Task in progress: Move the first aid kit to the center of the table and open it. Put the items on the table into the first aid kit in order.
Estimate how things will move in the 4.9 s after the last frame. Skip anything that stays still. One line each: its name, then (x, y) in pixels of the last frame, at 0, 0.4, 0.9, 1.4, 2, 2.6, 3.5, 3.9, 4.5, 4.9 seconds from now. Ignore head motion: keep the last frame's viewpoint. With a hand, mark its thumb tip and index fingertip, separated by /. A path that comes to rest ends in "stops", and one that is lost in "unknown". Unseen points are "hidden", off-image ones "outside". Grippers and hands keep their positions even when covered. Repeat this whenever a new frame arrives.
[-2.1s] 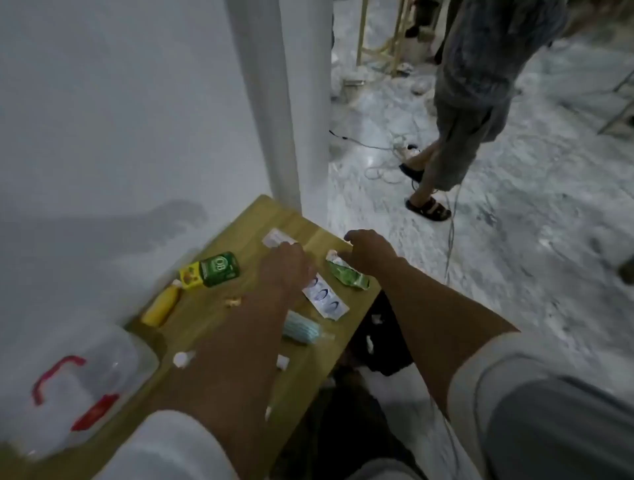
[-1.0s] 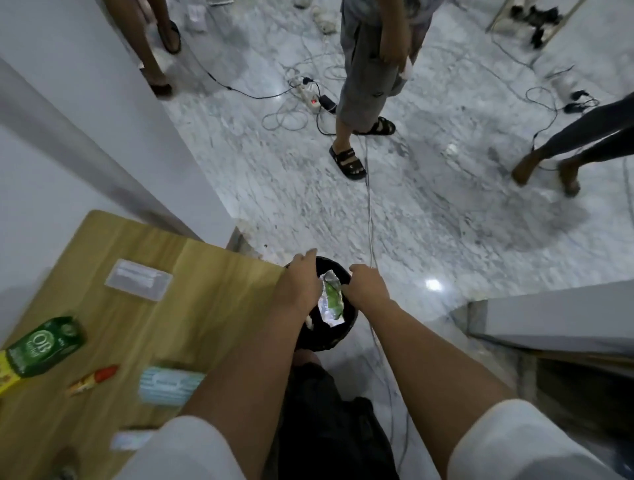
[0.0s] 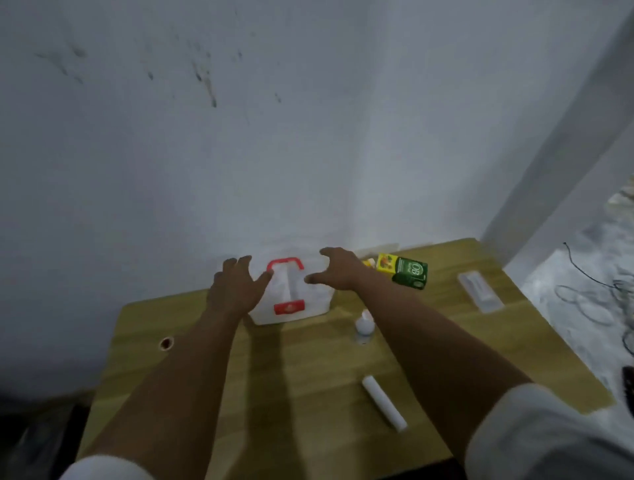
white first aid kit with red handle: (287, 295) (285, 308) (293, 391) (292, 406) (301, 396) (300, 362) (309, 386) (309, 387) (307, 383) (303, 376)
green and yellow carton: (402, 270) (402, 270) (402, 270) (402, 270) (402, 270) (402, 270) (395, 271) (378, 268) (313, 365) (309, 359)
left hand: (273, 269)/(249, 257) (271, 291)/(250, 272) (279, 381)/(245, 349) (278, 438)/(241, 379) (293, 429)/(252, 371) (292, 398)/(259, 351) (296, 410)/(265, 363) (296, 416)/(265, 354) (296, 410)/(259, 349) (291, 401)/(251, 345)
right hand: (305, 279)/(322, 249) (300, 300)/(318, 272) (304, 401)/(324, 357) (314, 431)/(314, 401) (304, 323)/(309, 319) (319, 238)/(328, 262) (414, 290)/(416, 269) (400, 284)/(402, 261) (324, 373)/(316, 346) (311, 360)/(304, 349)

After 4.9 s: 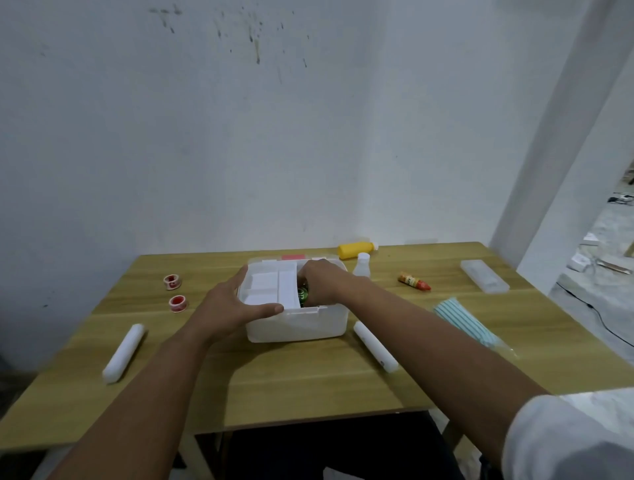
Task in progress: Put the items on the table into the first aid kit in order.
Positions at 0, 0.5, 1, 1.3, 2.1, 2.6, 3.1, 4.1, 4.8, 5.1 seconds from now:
clear flat plastic case: (484, 276) (484, 276) (478, 271) (475, 269) (326, 264) (304, 286) (305, 280) stops
pack of blue face masks: (468, 324) (468, 324) (468, 324) (468, 324) (468, 324) (468, 324) (437, 299) (364, 242) (324, 292) (319, 292)
left hand: (280, 306)/(250, 263) (280, 306)/(255, 264) (281, 309)/(254, 266) (282, 306)/(252, 263) (282, 305)/(260, 263) (280, 304)/(252, 261) (282, 305)/(258, 262) (284, 304)/(265, 268) (284, 305)/(258, 263) (283, 305)/(257, 263)
right hand: (305, 299)/(300, 291) (340, 249)/(338, 239) (476, 272)/(475, 272) (474, 282)/(486, 277) (347, 273)/(343, 243) (301, 303)/(301, 281) (328, 262)/(329, 250) (357, 249)/(360, 232) (335, 299)/(323, 282) (329, 302)/(323, 284)

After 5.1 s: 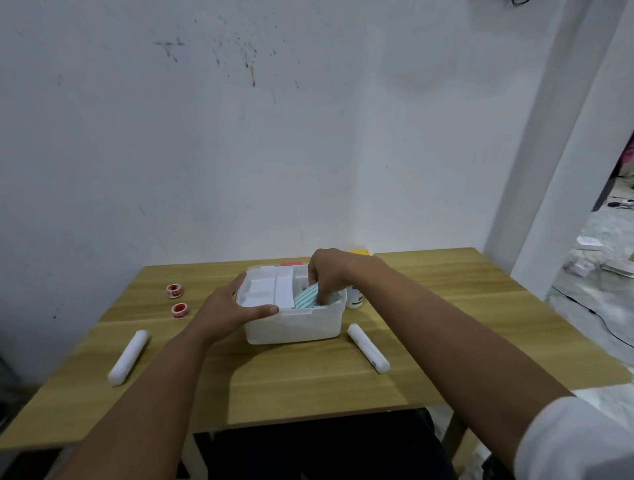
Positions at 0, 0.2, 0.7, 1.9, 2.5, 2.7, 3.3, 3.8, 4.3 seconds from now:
white first aid kit with red handle: (292, 306) (293, 306) (292, 305) (294, 302) (297, 294) stops
small white bottle: (355, 296) (355, 296) (355, 296) (353, 254) (324, 280) stops
yellow bottle with white cap: (360, 252) (360, 252) (360, 252) (360, 252) (360, 252) (360, 252) (348, 257) (353, 260) (359, 276)
left hand: (277, 307)/(254, 270) (277, 308)/(252, 270) (276, 306)/(251, 269) (276, 304)/(254, 268) (280, 295)/(261, 257) stops
right hand: (322, 305)/(317, 288) (320, 305)/(315, 294) (315, 306)/(313, 303) (356, 243)/(357, 234) (332, 270)/(324, 257) (323, 248)/(327, 235) (361, 266)/(357, 254) (357, 224)/(355, 222) (353, 266)/(363, 259)

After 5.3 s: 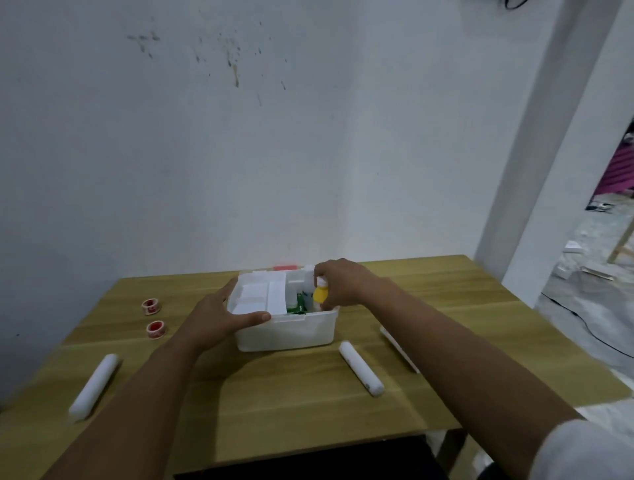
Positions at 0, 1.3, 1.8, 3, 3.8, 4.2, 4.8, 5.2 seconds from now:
yellow bottle with white cap: (321, 292) hidden hidden (339, 292) stops
white gauze roll: (362, 368) (362, 368) (362, 368) (379, 354) (328, 270) (316, 292) (317, 298) (318, 302)
right hand: (323, 310)/(317, 283) (307, 292)/(303, 294) (303, 307)/(298, 303) (364, 340)/(363, 326) (328, 257)/(326, 240) (310, 285)/(308, 266) (319, 296)/(321, 298) (318, 287)/(330, 259)

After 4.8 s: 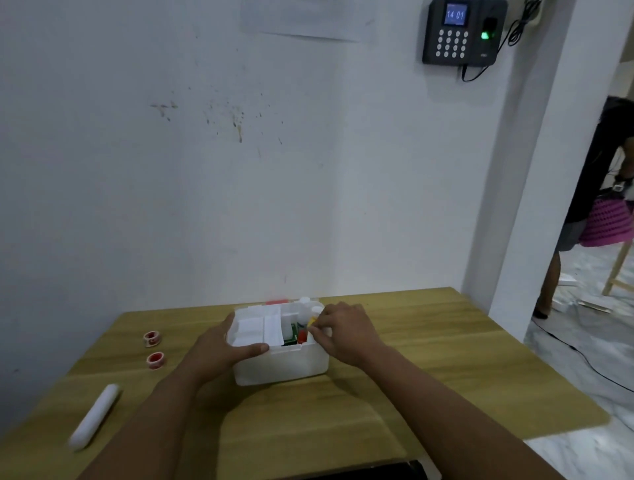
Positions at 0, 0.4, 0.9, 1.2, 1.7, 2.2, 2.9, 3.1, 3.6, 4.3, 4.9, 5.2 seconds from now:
white first aid kit with red handle: (280, 344) (281, 342) (300, 338) (302, 339) (300, 337) (299, 337) (300, 338) stops
white gauze roll: (308, 327) (309, 331) (328, 328) stops
long white gauze roll: (94, 417) (94, 417) (94, 417) (94, 417) (94, 417) (94, 417) (94, 417) (94, 417) (94, 417) (205, 349) (281, 304) (291, 325)
red and white tape roll: (153, 338) (153, 338) (153, 338) (152, 337) (152, 335) (183, 318) (232, 292) (271, 306) (273, 317) (275, 331) stops
red and white tape roll: (156, 359) (156, 359) (156, 359) (154, 354) (152, 346) (179, 326) (222, 296) (228, 302) (242, 317) (262, 338) stops
left hand: (268, 349)/(250, 310) (267, 345)/(248, 308) (283, 335)/(268, 308) (176, 346)/(164, 334) (163, 350)/(151, 326) (168, 342)/(167, 345) (241, 291)/(234, 291) (278, 307)/(272, 310) (282, 331)/(273, 332) (134, 395)/(106, 387) (288, 300)/(276, 287) (294, 296)/(286, 300)
right hand: (310, 325)/(312, 328) (309, 317)/(321, 291) (320, 346)/(330, 298) (323, 345)/(328, 300) (323, 348)/(328, 300) (321, 346)/(329, 297) (321, 345)/(327, 300) (322, 345)/(328, 300) (321, 345)/(329, 301) (323, 345)/(330, 301) (322, 346)/(329, 301) (328, 341)/(333, 301)

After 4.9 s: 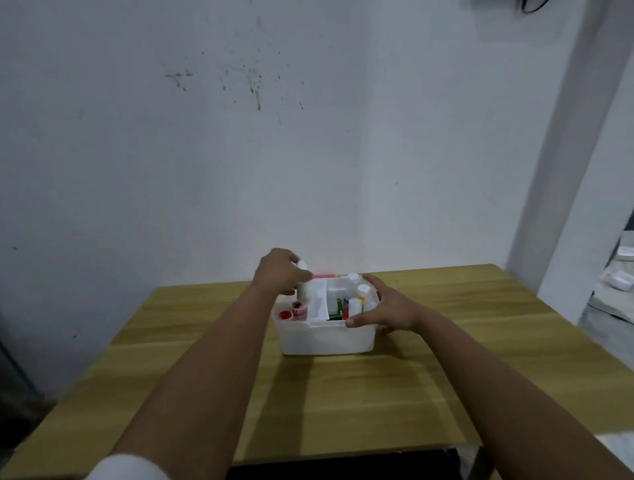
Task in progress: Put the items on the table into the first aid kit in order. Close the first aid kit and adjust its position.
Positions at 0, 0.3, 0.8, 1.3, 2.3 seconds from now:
long white gauze roll: (304, 282) (315, 303) (317, 307) (317, 307) hidden
left hand: (312, 278)/(299, 264) (319, 273)/(310, 278) (294, 260)/(279, 285) (284, 230)/(283, 253) (313, 334)/(291, 278)
right hand: (347, 326)/(355, 279) (353, 321)/(360, 279) (358, 259)/(362, 294) (357, 227)/(359, 250) (335, 339)/(347, 276)

